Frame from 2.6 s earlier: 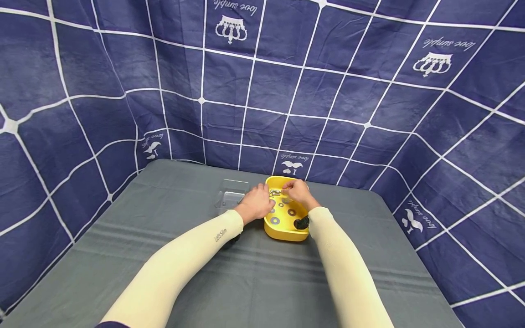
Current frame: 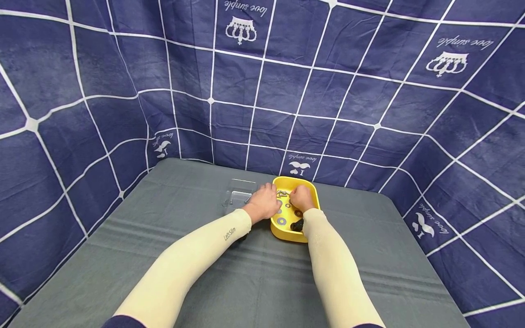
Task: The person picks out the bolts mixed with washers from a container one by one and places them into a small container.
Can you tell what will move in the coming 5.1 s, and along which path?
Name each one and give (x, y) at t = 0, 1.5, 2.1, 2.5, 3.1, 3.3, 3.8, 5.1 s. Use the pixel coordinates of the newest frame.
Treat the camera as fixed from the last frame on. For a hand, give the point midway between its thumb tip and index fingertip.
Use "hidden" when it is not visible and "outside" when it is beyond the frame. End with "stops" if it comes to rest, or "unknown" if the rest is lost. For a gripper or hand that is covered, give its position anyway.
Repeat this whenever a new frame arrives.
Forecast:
small silver bolt: (288, 194) (290, 186) (284, 181) (276, 178) (265, 177) (261, 177) (254, 178) (243, 182)
left hand: (273, 196) (273, 196) (267, 190) (259, 187) (248, 186) (244, 186) (236, 187) (227, 189)
right hand: (292, 198) (290, 189) (285, 184) (277, 181) (267, 179) (263, 179) (256, 180) (245, 183)

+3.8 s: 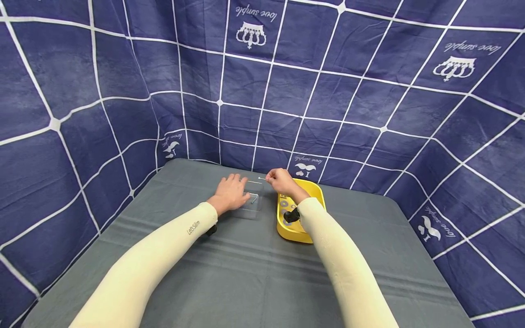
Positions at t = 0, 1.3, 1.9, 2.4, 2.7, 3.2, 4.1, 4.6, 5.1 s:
small silver bolt: (262, 179) (251, 182) (248, 184) (250, 197) stops
left hand: (244, 187) (235, 190) (235, 190) (236, 190) (237, 189) (238, 188) (256, 186) (268, 186) (275, 189)
right hand: (264, 181) (252, 183) (249, 184) (249, 185) (250, 186) (257, 184) (269, 181) (279, 182) (288, 183)

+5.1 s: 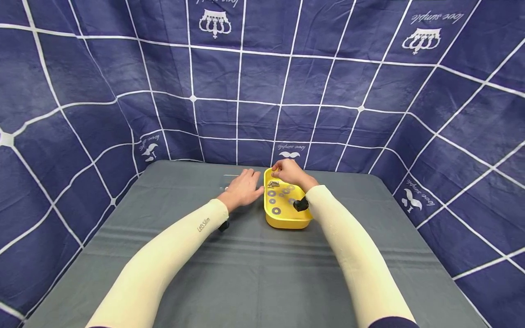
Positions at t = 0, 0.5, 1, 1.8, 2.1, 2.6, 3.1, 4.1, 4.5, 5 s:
left hand: (258, 181) (264, 184) (267, 186) (267, 187) stops
right hand: (270, 174) (278, 176) (283, 178) (282, 180) (279, 179) (278, 180) (277, 186) (276, 189) stops

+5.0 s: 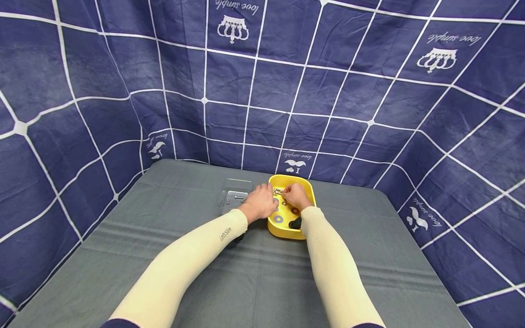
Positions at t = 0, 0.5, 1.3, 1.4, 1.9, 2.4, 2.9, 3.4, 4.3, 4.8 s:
small silver bolt: (280, 192) (280, 193) (281, 193) (281, 193) (280, 187) (279, 181) (273, 177) (265, 176) (247, 178) (240, 181)
left hand: (269, 195) (269, 195) (269, 195) (270, 195) (269, 195) (264, 191) (254, 189) (245, 187) (227, 186) (221, 187)
right hand: (281, 197) (282, 199) (283, 198) (285, 198) (284, 191) (281, 185) (276, 181) (268, 180) (251, 181) (243, 184)

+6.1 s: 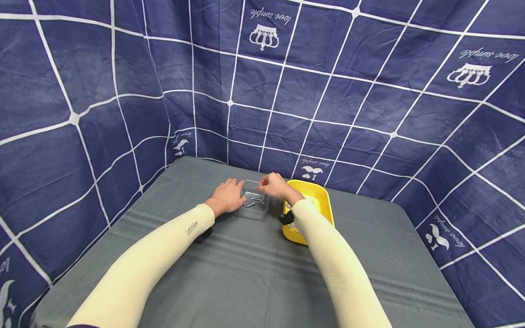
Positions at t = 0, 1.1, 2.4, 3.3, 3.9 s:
left hand: (240, 189) (250, 188) (279, 188) (290, 194) (289, 197)
right hand: (255, 190) (268, 187) (294, 187) (304, 191) (300, 194)

